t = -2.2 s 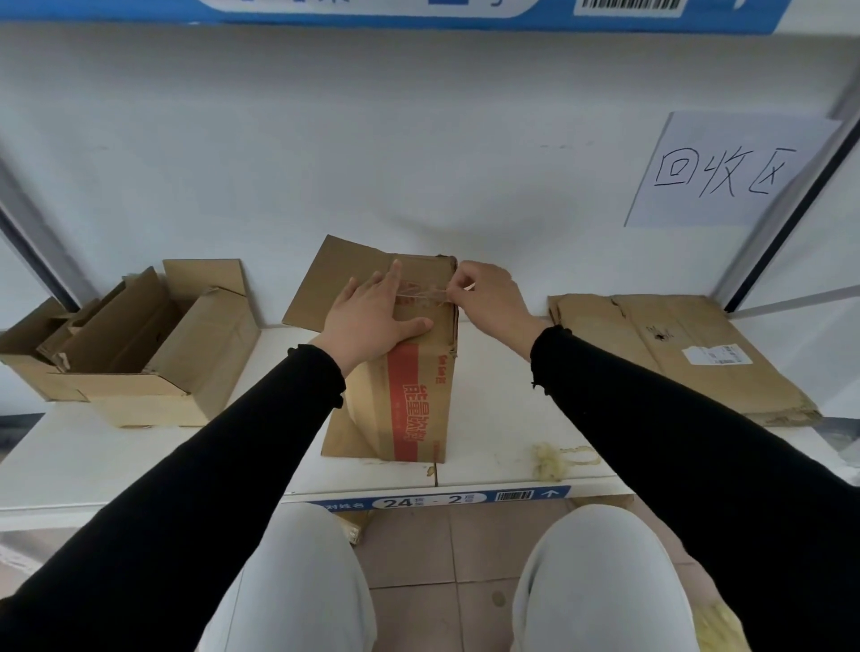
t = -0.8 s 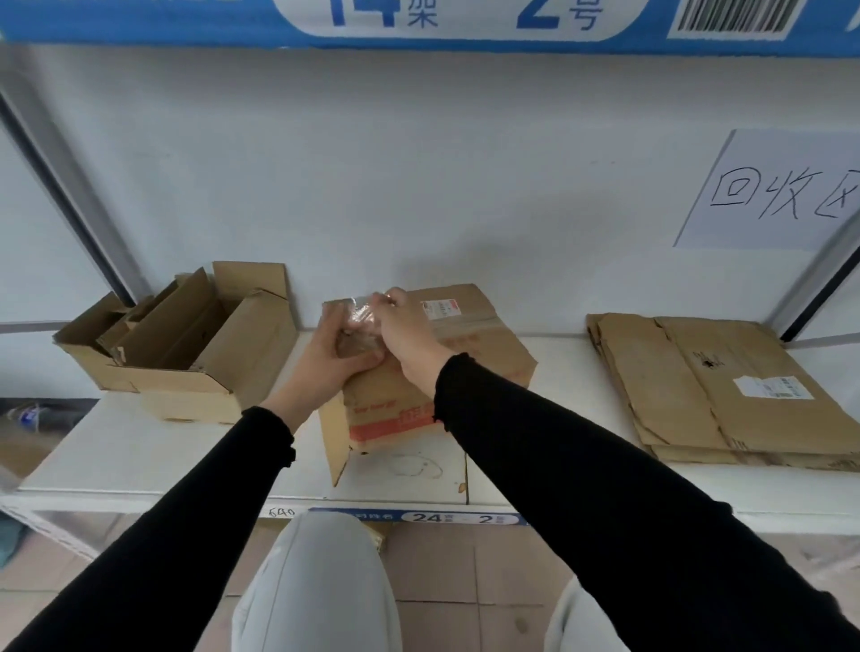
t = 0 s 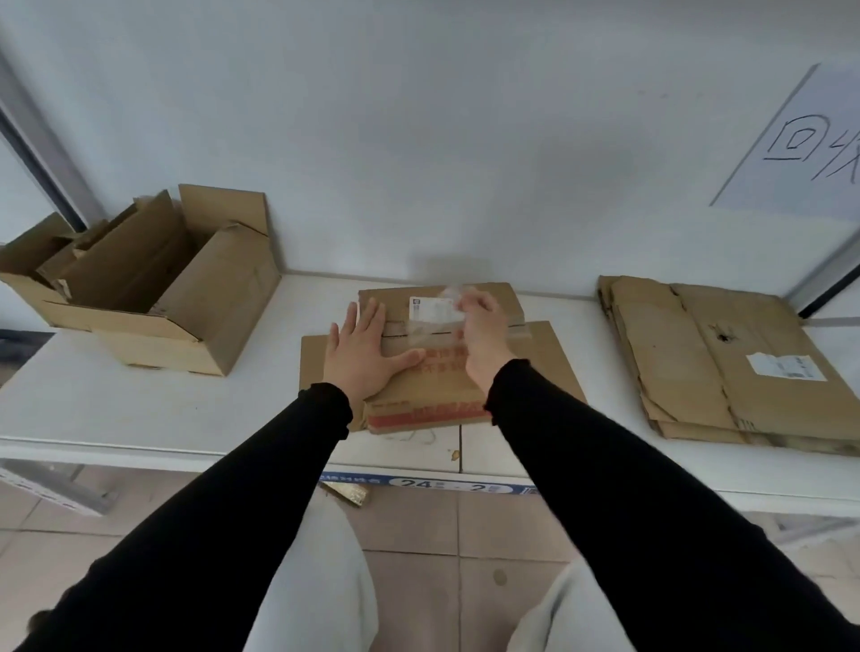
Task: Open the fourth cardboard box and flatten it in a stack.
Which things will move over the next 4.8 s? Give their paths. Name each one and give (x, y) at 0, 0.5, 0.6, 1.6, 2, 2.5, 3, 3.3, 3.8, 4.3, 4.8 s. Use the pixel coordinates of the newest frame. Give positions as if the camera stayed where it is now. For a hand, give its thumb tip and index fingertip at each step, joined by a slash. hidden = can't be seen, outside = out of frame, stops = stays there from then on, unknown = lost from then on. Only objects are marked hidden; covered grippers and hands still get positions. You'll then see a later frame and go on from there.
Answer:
strip of clear packing tape: (443, 309) (450, 324) (447, 329) (505, 323) (494, 328) (516, 327) (539, 327) (527, 326) (536, 331) (610, 341) (594, 448)
right hand: (465, 303)/(460, 306) (445, 325)/(447, 308) (443, 331)/(444, 319) (519, 309)/(519, 310) (487, 324)/(495, 335) (522, 305)/(520, 323) (554, 315)/(539, 324) (522, 316)/(520, 324) (539, 321)/(525, 342) (611, 334)/(628, 327) (591, 450)/(582, 436)

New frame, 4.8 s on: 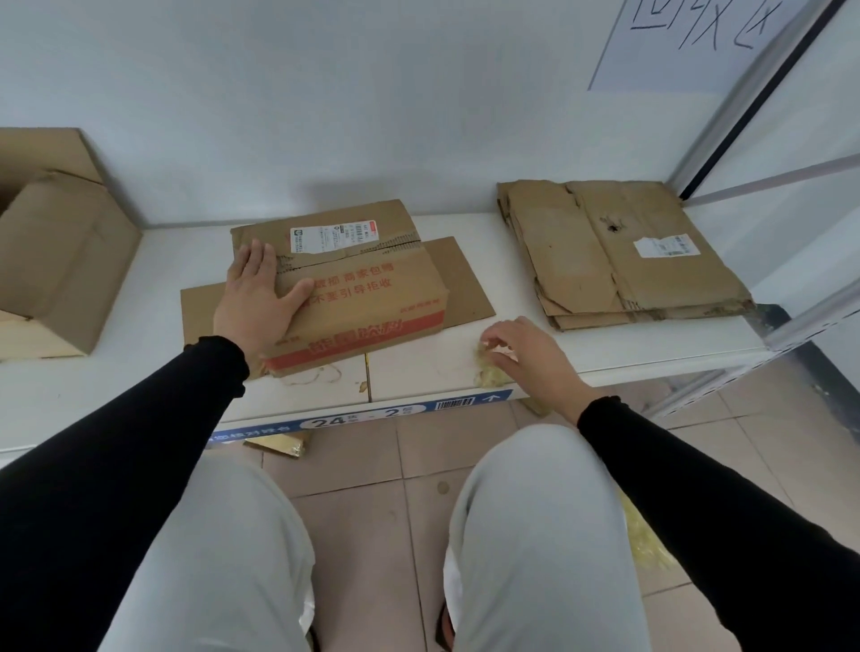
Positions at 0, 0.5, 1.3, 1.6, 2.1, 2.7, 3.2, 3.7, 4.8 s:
cardboard box with red stripe: (343, 289) (345, 290) (341, 288) (336, 287) (337, 285) (334, 275) (332, 282) (326, 247) (303, 304)
left hand: (308, 278)/(264, 247) (310, 279)/(263, 248) (315, 280)/(257, 234) (297, 256)/(246, 209) (295, 253)/(292, 222) (257, 189)/(263, 131) (279, 205)/(256, 170) (167, 171)/(195, 197) (260, 386)/(275, 335)
right hand: (492, 355)/(483, 344) (501, 373)/(470, 379) (402, 254)/(422, 224) (404, 233)/(424, 212) (486, 213)/(416, 241) (331, 292)/(337, 275) (384, 240)/(379, 223) (504, 201)/(508, 172) (454, 299)/(464, 299)

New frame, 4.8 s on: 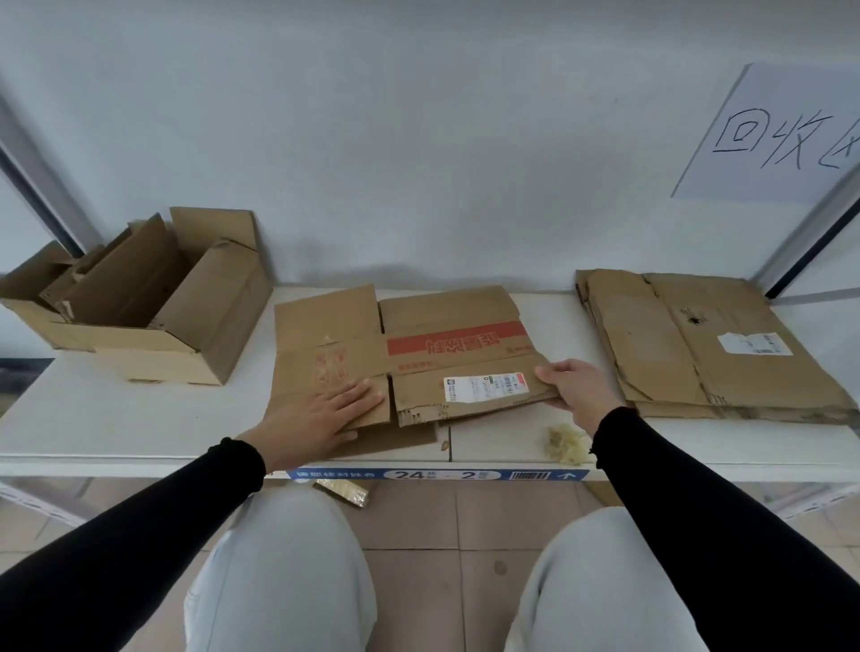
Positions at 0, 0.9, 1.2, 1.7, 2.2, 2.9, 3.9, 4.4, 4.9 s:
cardboard box with red stripe: (403, 363) (395, 376) (398, 371) (396, 370) (395, 370) (484, 340) (647, 343) (652, 339) (682, 325)
left hand: (361, 431)/(380, 387) (371, 379)/(358, 345) (395, 332)/(372, 313) (384, 374)/(380, 339) (325, 368)/(303, 343) (394, 313)/(381, 285) (595, 313)/(577, 280) (582, 298)/(576, 277) (473, 311)/(472, 283)
right hand: (536, 373)/(545, 374) (427, 378)/(437, 341) (422, 343)/(437, 319) (451, 343)/(468, 317) (486, 365)/(505, 337) (621, 339)/(628, 310) (799, 348)/(794, 340) (784, 344)/(788, 342) (602, 314)/(596, 294)

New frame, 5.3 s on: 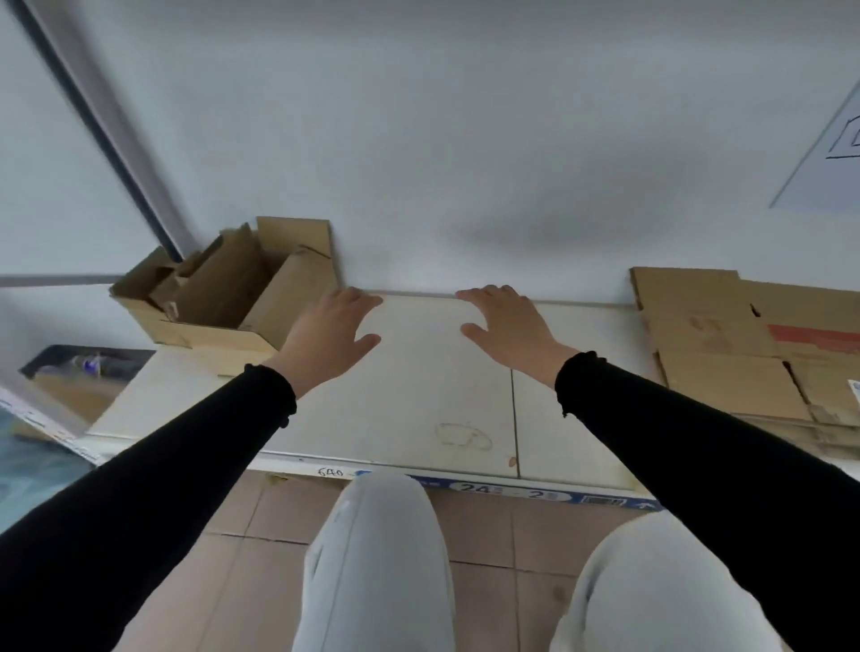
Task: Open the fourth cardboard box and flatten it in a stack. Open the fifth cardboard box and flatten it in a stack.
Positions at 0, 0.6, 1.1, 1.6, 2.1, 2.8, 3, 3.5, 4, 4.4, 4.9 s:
long plain cardboard box with white stickers: (255, 296) (268, 300) (361, 322) (454, 311) (494, 340) (480, 344) stops
left hand: (378, 333)/(378, 296) (202, 344)/(204, 336) (315, 296)/(315, 258) (434, 237)/(440, 242) (481, 283)/(458, 214) (541, 309)/(515, 256) (545, 309)/(519, 257) stops
right hand: (465, 323)/(461, 293) (241, 346)/(242, 329) (381, 269)/(411, 280) (519, 262)/(546, 219) (539, 311)/(561, 268) (554, 301)/(546, 269) (560, 287)/(559, 277) (569, 292)/(568, 285) (634, 281)/(638, 297) (568, 296)/(567, 289) (579, 280)/(585, 287)

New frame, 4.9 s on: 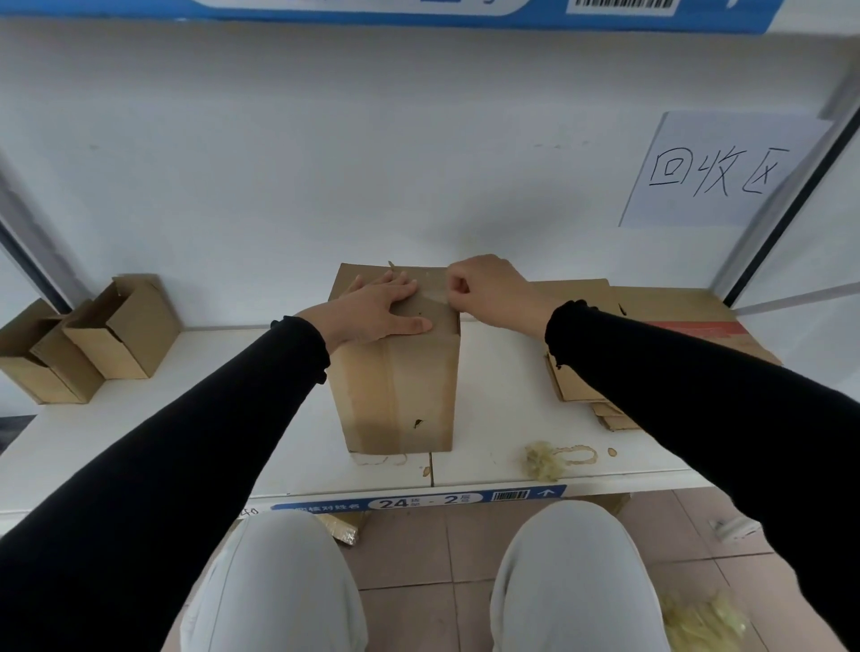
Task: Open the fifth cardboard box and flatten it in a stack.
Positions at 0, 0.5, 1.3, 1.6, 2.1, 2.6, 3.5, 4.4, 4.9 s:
long plain cardboard box with white stickers: (394, 360) (398, 362) (382, 364) (382, 382) (391, 400) (393, 403) (398, 400) (403, 398) (403, 394)
strip of clear packing tape: (441, 293) (445, 289) (342, 297) (334, 344) (437, 348) (414, 370) (449, 357) (476, 356) (481, 355)
left hand: (428, 322)/(414, 281) (431, 325)/(416, 282) (366, 336)/(349, 288) (349, 384)/(331, 341) (358, 414)/(339, 368) (381, 386)/(365, 363) (388, 388)/(371, 363) stops
right hand: (457, 296)/(463, 302) (453, 285)/(462, 295) (353, 279)/(350, 293) (346, 339)/(335, 340) (480, 310)/(474, 311) (400, 382)/(402, 372) (461, 355)/(447, 350) (462, 348)/(470, 359) (482, 341)/(478, 371)

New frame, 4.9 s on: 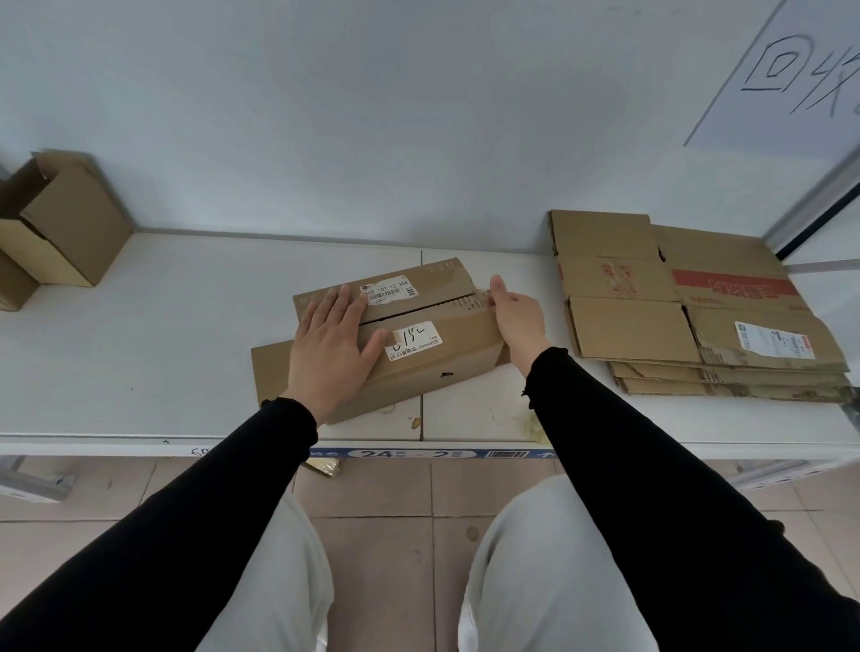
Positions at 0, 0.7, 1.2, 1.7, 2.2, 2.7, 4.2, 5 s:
long plain cardboard box with white stickers: (396, 336) (399, 339) (401, 338) (397, 339) (399, 341) (386, 333) (379, 308) (349, 345)
strip of clear packing tape: (492, 296) (582, 324) (549, 416) hidden hidden hidden hidden hidden
left hand: (382, 325)/(360, 291) (381, 325)/(359, 293) (382, 325)/(359, 293) (382, 325)/(361, 294) (391, 328)/(347, 273) (339, 254)/(318, 266) (288, 270)/(305, 262) (305, 402)/(331, 363)
right hand: (496, 279)/(486, 313) (590, 328)/(586, 312) (552, 409)/(544, 404) (560, 405)/(557, 373) (500, 291)/(509, 269) (490, 270)/(498, 259) (529, 216)/(512, 234) (487, 349)/(505, 349)

